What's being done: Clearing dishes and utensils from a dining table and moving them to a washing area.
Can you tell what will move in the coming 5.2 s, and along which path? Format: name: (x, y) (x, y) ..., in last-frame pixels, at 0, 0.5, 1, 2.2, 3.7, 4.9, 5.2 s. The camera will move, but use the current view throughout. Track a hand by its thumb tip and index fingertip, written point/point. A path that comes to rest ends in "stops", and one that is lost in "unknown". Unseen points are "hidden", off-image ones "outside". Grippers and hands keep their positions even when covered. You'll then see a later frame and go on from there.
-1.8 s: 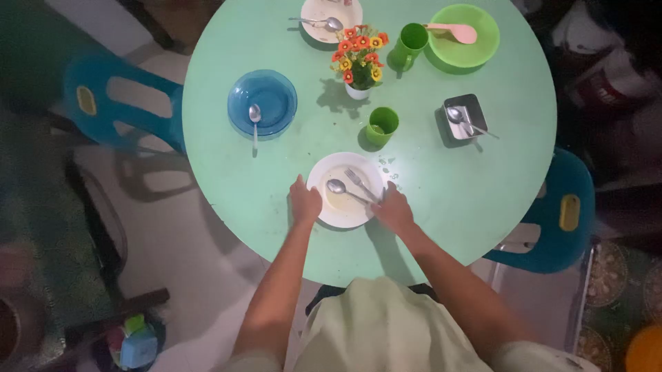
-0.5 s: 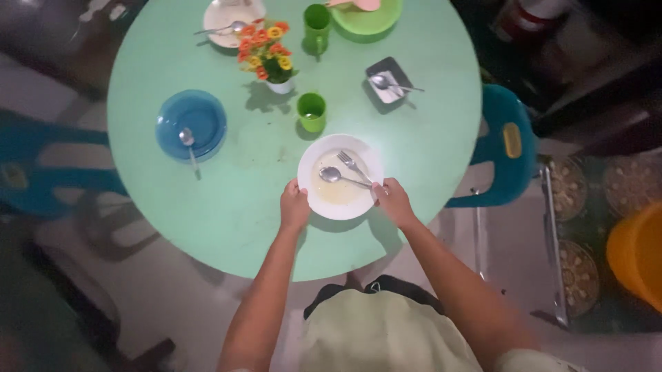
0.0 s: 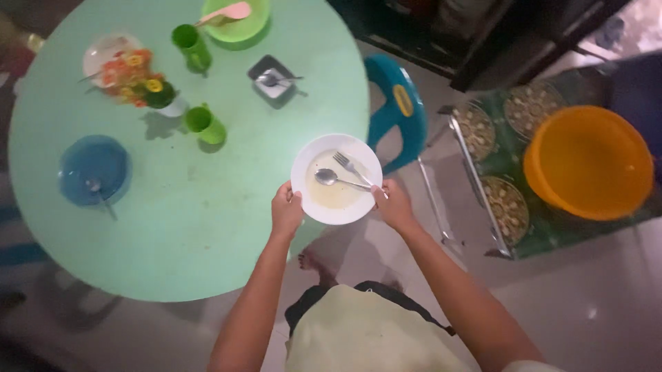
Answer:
white round plate: (336, 179) (466, 207) (563, 233) outside outside outside outside
metal spoon: (338, 181) (467, 209) (563, 236) outside outside outside outside
metal fork: (352, 170) (484, 205) (585, 239) outside outside outside outside
left hand: (298, 193)/(296, 182) (420, 204)/(419, 192) (518, 212)/(518, 206) outside outside outside/(656, 114) outside/(661, 110)
right hand: (374, 187)/(376, 188) (503, 230)/(501, 230) (596, 269)/(585, 270) outside outside outside outside

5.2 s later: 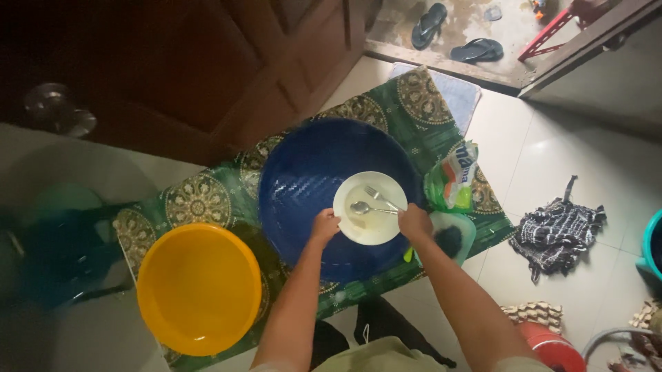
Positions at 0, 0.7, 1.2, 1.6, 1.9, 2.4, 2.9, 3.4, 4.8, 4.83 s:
metal spoon: (372, 210) (387, 206) stops
left hand: (340, 217)/(338, 211) (329, 243)/(319, 228) (315, 301)/(304, 282) outside/(253, 368) outside outside outside outside outside outside
right hand: (399, 210)/(408, 212) (408, 207)/(418, 195) (344, 263)/(346, 255) (283, 357)/(289, 343) outside outside outside outside outside outside

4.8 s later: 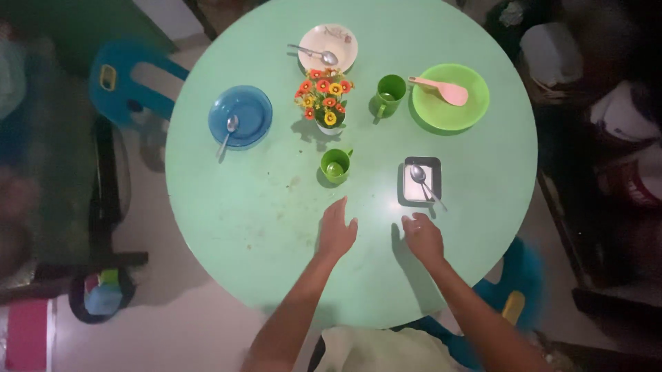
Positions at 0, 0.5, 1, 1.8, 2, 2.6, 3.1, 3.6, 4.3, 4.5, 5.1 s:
rectangular metal dish: (421, 180) (421, 180) (416, 184) (382, 260) (373, 283) outside outside outside outside outside outside
metal spoon: (426, 185) (426, 185) (424, 187) (386, 268) (376, 293) outside outside outside outside outside outside
left hand: (355, 221)/(343, 198) (380, 220)/(375, 200) (386, 222)/(383, 201) (368, 259)/(368, 231) (358, 279)/(361, 252) outside outside outside outside outside outside
right hand: (406, 219)/(413, 218) (420, 203)/(419, 203) (421, 204)/(414, 205) (391, 287)/(384, 291) (386, 310)/(381, 307) outside outside outside outside outside outside

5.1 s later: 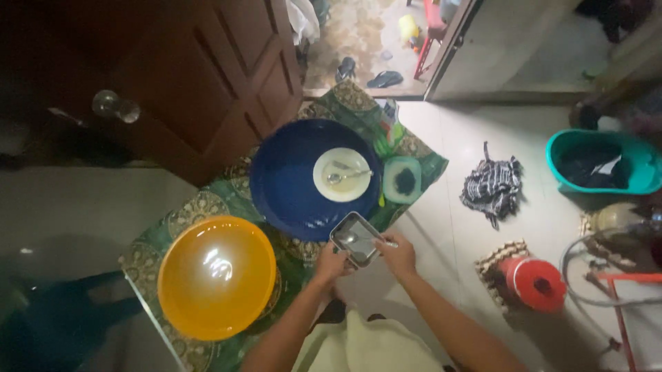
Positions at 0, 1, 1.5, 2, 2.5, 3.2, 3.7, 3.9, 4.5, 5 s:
rectangular metal dish: (358, 240) (342, 171) (333, 169) (335, 163) (345, 154) (345, 154) (345, 154) hidden hidden hidden
metal spoon: (366, 239) (349, 168) (340, 168) (340, 162) (358, 157) (358, 157) hidden hidden hidden hidden
left hand: (349, 251)/(348, 242) (336, 181)/(330, 175) (332, 185)/(322, 174) (334, 188)/(319, 178) (342, 210)/(320, 195) (339, 367)/(307, 362) outside outside outside outside
right hand: (376, 242)/(380, 241) (357, 167)/(360, 169) (348, 165)/(352, 167) (353, 165)/(355, 164) (351, 183)/(341, 170) (336, 338)/(304, 326) outside outside outside outside

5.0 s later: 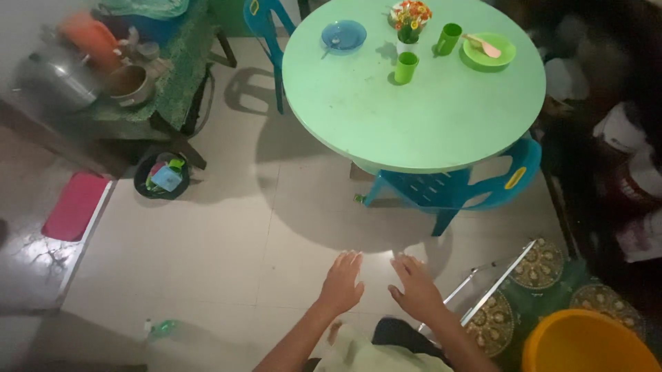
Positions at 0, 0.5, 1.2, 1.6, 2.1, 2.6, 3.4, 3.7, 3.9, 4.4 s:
blue translucent plate: (343, 37) (343, 37) (343, 37) (343, 37) (343, 37) (352, 55) (357, 46) (367, 56) (379, 74) (427, 120)
metal spoon: (331, 45) (331, 45) (331, 45) (331, 45) (331, 45) (341, 64) (345, 58) (351, 66) (360, 82) (403, 121)
left hand: (360, 284)/(357, 255) (372, 212)/(373, 186) (376, 124)/(373, 106) (364, 87)/(359, 74) (332, 49)/(325, 46) (335, 67)/(333, 65) (337, 60)/(336, 58) (344, 67)/(345, 67) (352, 81)/(355, 79) (396, 119)/(401, 120)
right hand: (391, 288)/(394, 259) (397, 217)/(401, 192) (396, 119)/(397, 101) (379, 92)/(380, 76) (367, 73)/(372, 63) (366, 70)/(367, 70) (371, 67)/(375, 69) (379, 75)/(387, 73) (390, 95)/(400, 92) (436, 147)/(437, 149)

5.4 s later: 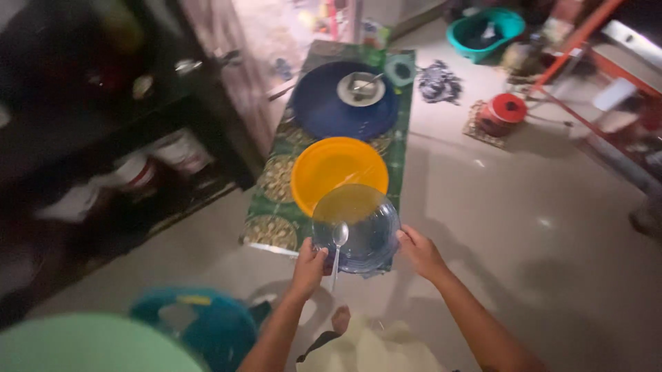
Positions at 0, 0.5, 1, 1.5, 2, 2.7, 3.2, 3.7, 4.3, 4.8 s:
blue translucent plate: (356, 228) (419, 172) (477, 151) (469, 126) (425, 71) (369, 41) (328, 59) (311, 73) (307, 80) (301, 74)
metal spoon: (338, 249) (395, 189) (453, 171) (447, 148) (410, 94) (367, 64) (332, 80) (322, 91) (320, 100) (314, 93)
left hand: (325, 249)/(323, 244) (380, 195)/(379, 190) (434, 178)/(429, 170) (429, 155)/(423, 148) (397, 103)/(391, 96) (360, 72)/(355, 74) (330, 90)/(326, 93) (321, 92)/(317, 95) (318, 95)/(312, 99) (320, 100)/(312, 104)
right hand: (401, 233)/(393, 233) (454, 195)/(452, 192) (503, 174)/(499, 171) (496, 148)/(489, 145) (453, 90)/(447, 89) (393, 47)/(391, 48) (345, 53)/(344, 57) (326, 71)/(322, 70) (324, 80)/(318, 77) (323, 67)/(313, 65)

